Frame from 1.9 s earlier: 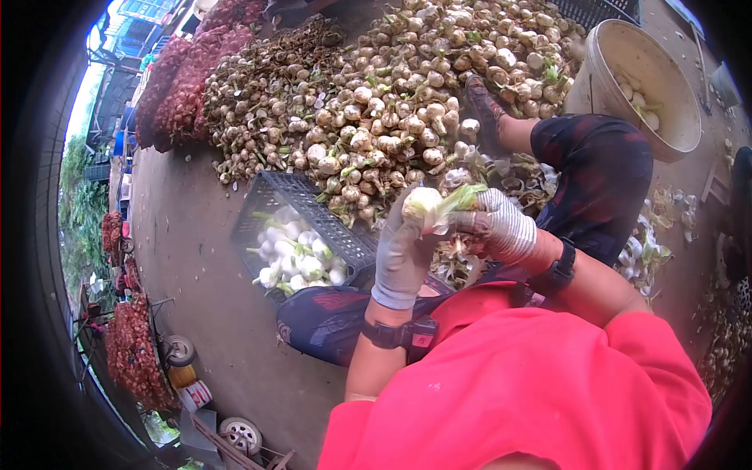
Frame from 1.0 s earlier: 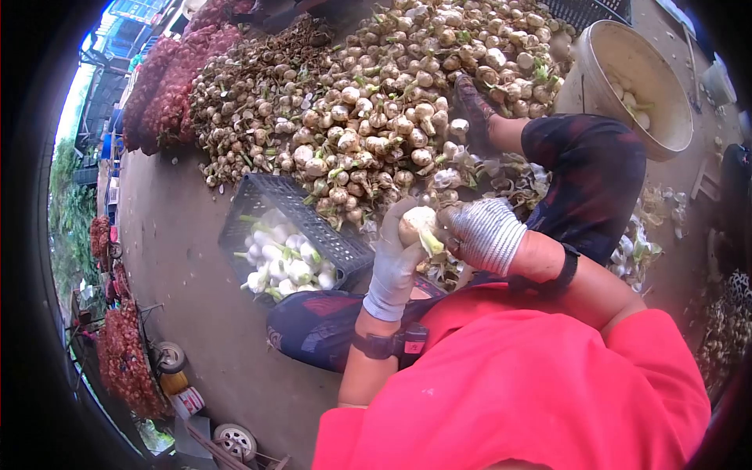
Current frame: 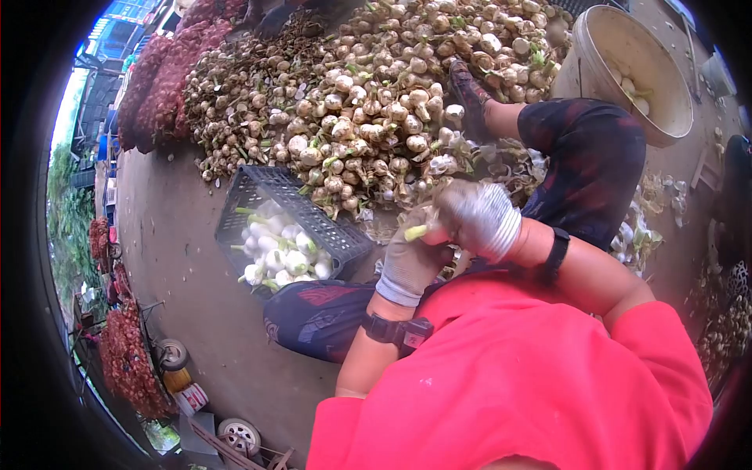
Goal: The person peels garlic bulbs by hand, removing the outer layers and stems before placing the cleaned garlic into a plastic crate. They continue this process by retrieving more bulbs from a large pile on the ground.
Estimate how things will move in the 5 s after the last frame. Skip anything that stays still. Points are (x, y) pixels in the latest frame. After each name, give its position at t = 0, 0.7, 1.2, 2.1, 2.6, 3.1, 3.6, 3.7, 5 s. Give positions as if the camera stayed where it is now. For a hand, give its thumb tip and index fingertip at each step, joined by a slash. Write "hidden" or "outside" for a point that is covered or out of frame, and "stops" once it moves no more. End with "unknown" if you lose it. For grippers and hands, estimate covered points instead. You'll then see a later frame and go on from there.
garlic bulb: (435, 227) (433, 238) (441, 252) (433, 237) (439, 251) (415, 231) hidden hidden hidden
left hand: (418, 217)/(435, 201) (442, 240)/(444, 220) (461, 279)/(451, 232) (447, 235)/(444, 236) (446, 264)/(444, 247) (420, 234)/(423, 215) (323, 239)/(299, 222) (380, 227)/(367, 212) (430, 241)/(400, 201)
right hand: (446, 213)/(449, 205) (458, 250)/(456, 240) (462, 237)/(462, 223) (460, 242)/(463, 234) (478, 187)/(475, 175) (446, 228)/(435, 220) (416, 203)/(409, 200) (405, 202)/(399, 200) (425, 207)/(417, 210)

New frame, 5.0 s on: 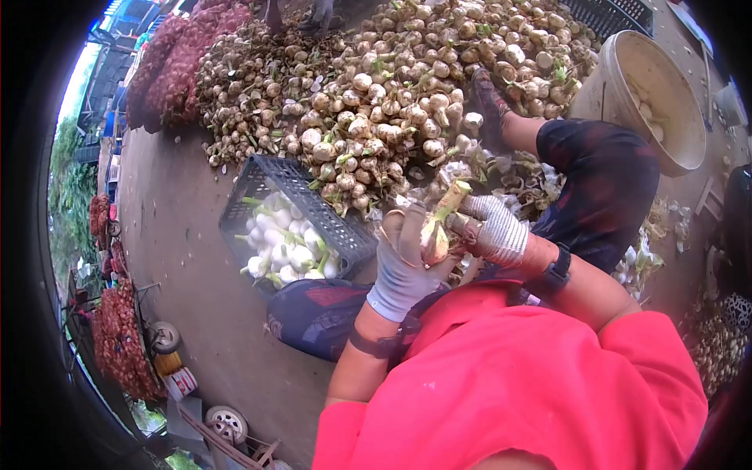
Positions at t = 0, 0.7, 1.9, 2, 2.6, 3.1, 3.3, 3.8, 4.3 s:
garlic bulb: (432, 241) (431, 219) (417, 213) (416, 210) (413, 204) (444, 245) (347, 227) hidden hidden
left hand: (447, 252)/(425, 212) (419, 207)/(431, 219) (413, 213)/(408, 193) (414, 205)/(407, 185) (415, 201)/(399, 197) (414, 240)/(421, 211) (318, 228)/(322, 204) (294, 221)/(265, 223) (411, 180)/(399, 193)
right hand: (447, 219)/(438, 220) (461, 228)/(451, 228) (457, 230)/(455, 213) (435, 231)/(435, 220) (431, 230)/(436, 227) (428, 228)/(434, 224) (478, 256)/(474, 247) (490, 208)/(484, 196) (479, 203)/(468, 193)

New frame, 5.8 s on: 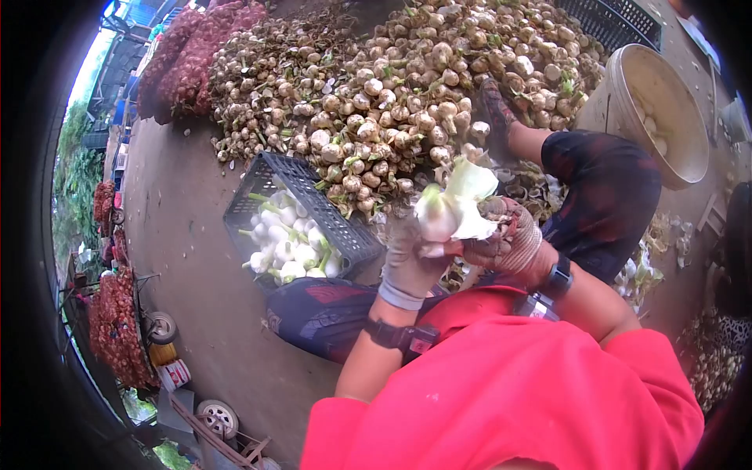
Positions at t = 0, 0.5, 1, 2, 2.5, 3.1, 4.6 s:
garlic bulb: (435, 217) (434, 206) (419, 201) (402, 239) (369, 237) (271, 221) hidden
left hand: (441, 235)/(443, 206) (401, 194)/(419, 191) (423, 209)/(417, 207) (361, 215)/(380, 209) (321, 220)/(338, 215) (301, 237)/(292, 233) (439, 206)/(429, 174)
right hand: (475, 202)/(465, 215) (483, 200)/(467, 208) (435, 219)/(446, 216) (440, 242)/(433, 236) (432, 237)/(432, 237) (459, 224)/(459, 219) (459, 150)/(443, 148)

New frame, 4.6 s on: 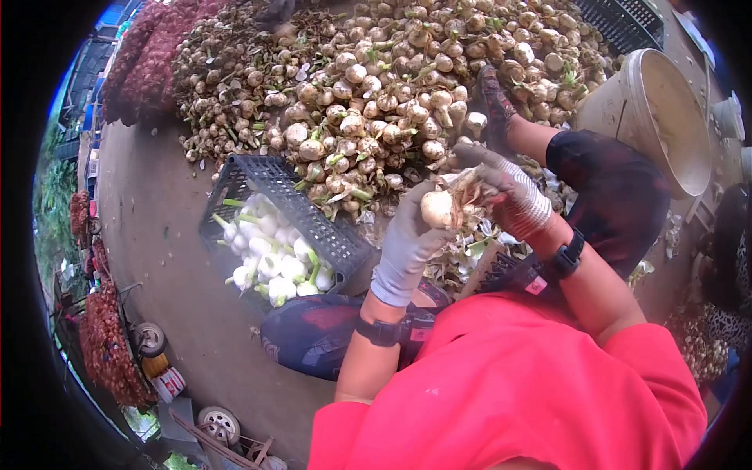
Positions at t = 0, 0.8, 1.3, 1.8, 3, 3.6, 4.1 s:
garlic bulb: (438, 209) (442, 260) (411, 244) (418, 242) hidden hidden hidden
garlic bulb: hidden hidden hidden hidden (418, 216) (444, 266) (436, 271)
left hand: (453, 232)/(437, 189) (426, 259)/(438, 241) (380, 249)/(390, 244) (430, 260)/(428, 250) (422, 225)/(413, 205) (454, 276)/(437, 245) (430, 260)/(427, 259)
right hand: (479, 169)/(456, 161) (486, 240)/(471, 243) (534, 232)/(525, 211) (445, 251)/(448, 245) (433, 216)/(418, 204) (465, 249)/(460, 258) (458, 282)/(448, 285)

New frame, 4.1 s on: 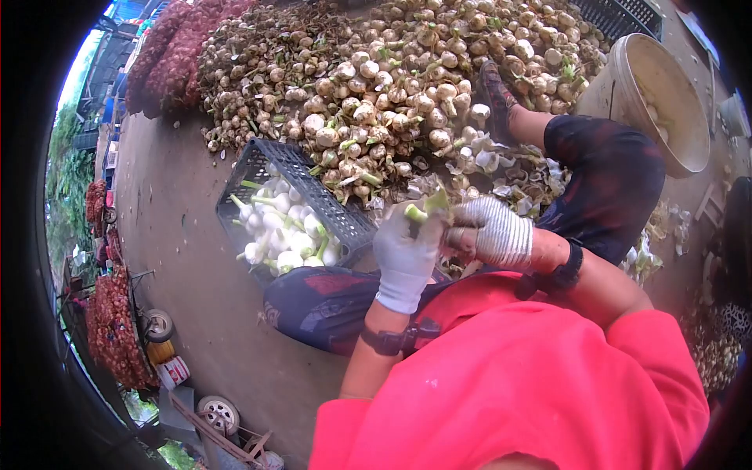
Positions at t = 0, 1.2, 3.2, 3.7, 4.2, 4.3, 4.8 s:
garlic bulb: (428, 221) (641, 93) hidden hidden hidden hidden hidden
garlic bulb: hidden hidden (458, 206) (464, 188) (388, 194) (402, 194) (657, 90)
left hand: (423, 209)/(421, 211) (454, 174)/(453, 167) (464, 198)/(477, 173) (446, 202)/(448, 193) (354, 222)/(367, 193) (393, 217)/(396, 194) (460, 206)/(451, 209)
right hand: (449, 229)/(440, 235) (647, 117)/(630, 75) (501, 195)/(481, 190) (495, 179)/(503, 166) (533, 219)/(529, 193) (497, 219)/(480, 167) (610, 101)/(598, 71)

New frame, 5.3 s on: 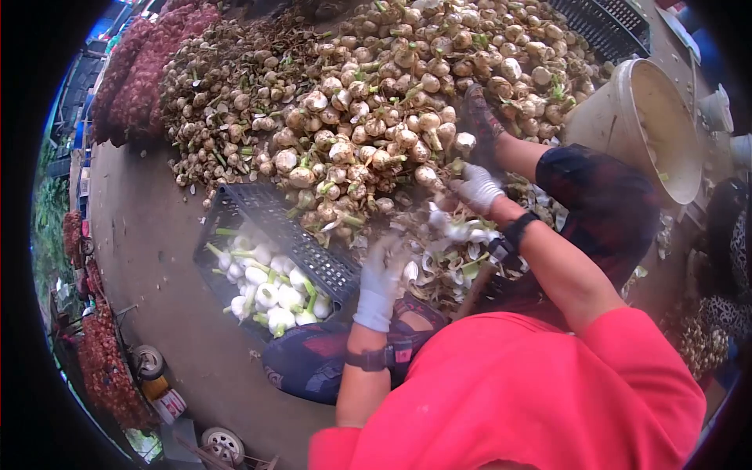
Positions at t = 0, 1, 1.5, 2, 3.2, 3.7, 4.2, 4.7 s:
long-stemmed garlic bulb: hidden (460, 308) (484, 301) (440, 290) (433, 269) hidden hidden hidden
garlic bulb: hidden hidden hidden hidden hidden (457, 204) (443, 198) (449, 281)
left hand: (411, 257)/(402, 240) (477, 319)/(452, 277) (496, 313)/(477, 283) (414, 291)/(411, 279) (398, 279)/(400, 264) (464, 244)/(463, 224) (440, 259)/(438, 261) (466, 292)/(442, 253)
right hand: (451, 182)/(451, 175) (486, 288)/(472, 286) (496, 316)/(482, 314) (528, 267)/(533, 245) (494, 283)/(476, 245) (638, 163)/(634, 130) (441, 206)/(442, 191) (473, 264)/(461, 258)

